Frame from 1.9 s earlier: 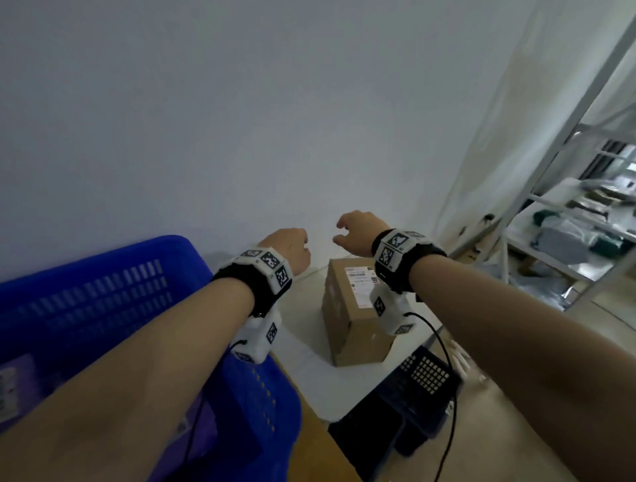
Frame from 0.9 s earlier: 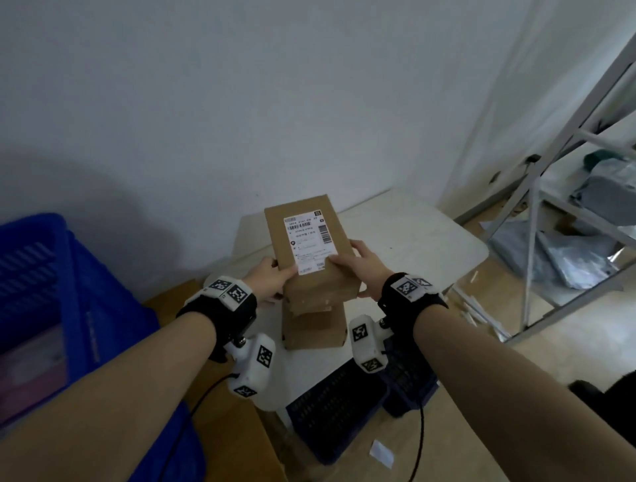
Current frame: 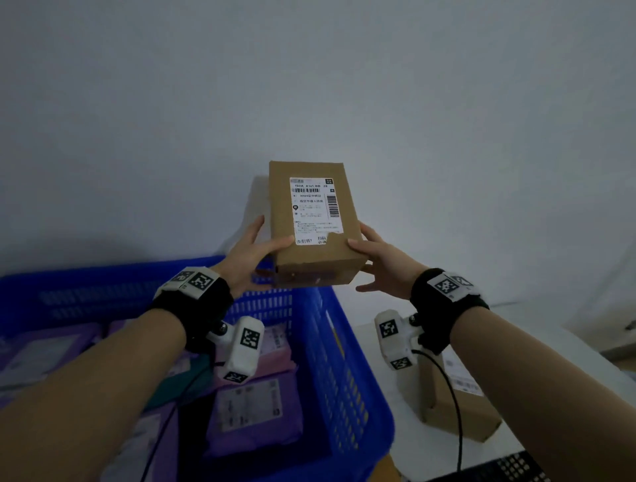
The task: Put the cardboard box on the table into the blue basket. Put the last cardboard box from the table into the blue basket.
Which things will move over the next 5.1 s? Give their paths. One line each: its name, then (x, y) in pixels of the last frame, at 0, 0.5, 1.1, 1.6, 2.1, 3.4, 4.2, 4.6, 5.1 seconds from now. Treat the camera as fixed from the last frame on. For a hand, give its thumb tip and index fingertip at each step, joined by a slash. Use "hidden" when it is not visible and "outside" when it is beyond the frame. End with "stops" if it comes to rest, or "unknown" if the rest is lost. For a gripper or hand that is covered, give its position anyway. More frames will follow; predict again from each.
cardboard box with white shipping label: (314, 223) (224, 269) (197, 307) (221, 324) (240, 401) (243, 481) (242, 460) stops
left hand: (294, 240)/(264, 218) (189, 276)/(178, 257) (162, 284)/(173, 300) (181, 315)/(192, 322) (201, 388)/(207, 389) (205, 429)/(212, 421) (276, 247)/(277, 240) (392, 252)/(389, 245) (444, 331)/(435, 323)
right hand: (345, 241)/(345, 221) (261, 283)/(261, 283) (252, 293)/(255, 285) (272, 321)/(275, 324) (276, 375)/(275, 379) (272, 425)/(282, 417) (321, 257)/(324, 242) (431, 266)/(429, 251) (490, 341)/(487, 329)

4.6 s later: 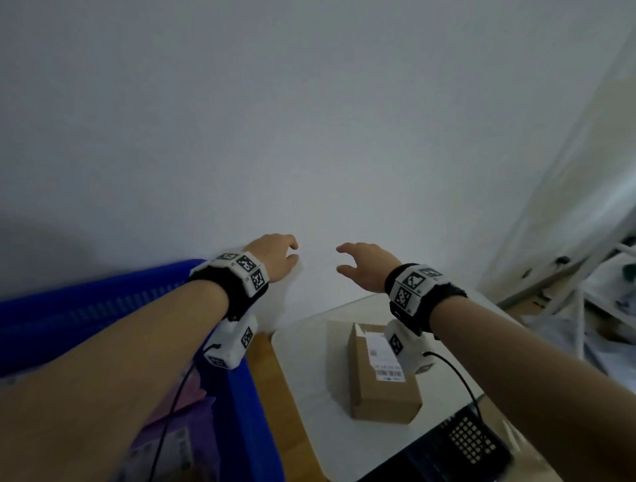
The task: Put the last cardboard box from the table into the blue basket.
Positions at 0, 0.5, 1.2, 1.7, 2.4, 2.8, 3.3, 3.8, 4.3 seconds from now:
cardboard box with label and white corner patch: (383, 373) (383, 373) (385, 363) (396, 302) (248, 205) (51, 262) outside (37, 383) (74, 465)
left hand: (297, 253)/(296, 244) (365, 326)/(357, 317) (366, 374)/(356, 374) (383, 303)/(365, 284) (230, 236)/(200, 200) outside/(24, 242) outside outside outside/(9, 430)
right hand: (339, 265)/(339, 247) (408, 329)/(406, 316) (398, 382)/(403, 367) (411, 327)/(415, 310) (282, 255)/(297, 218) (179, 249)/(209, 216) (101, 316)/(104, 287) (135, 343)/(138, 299) (159, 405)/(147, 389)

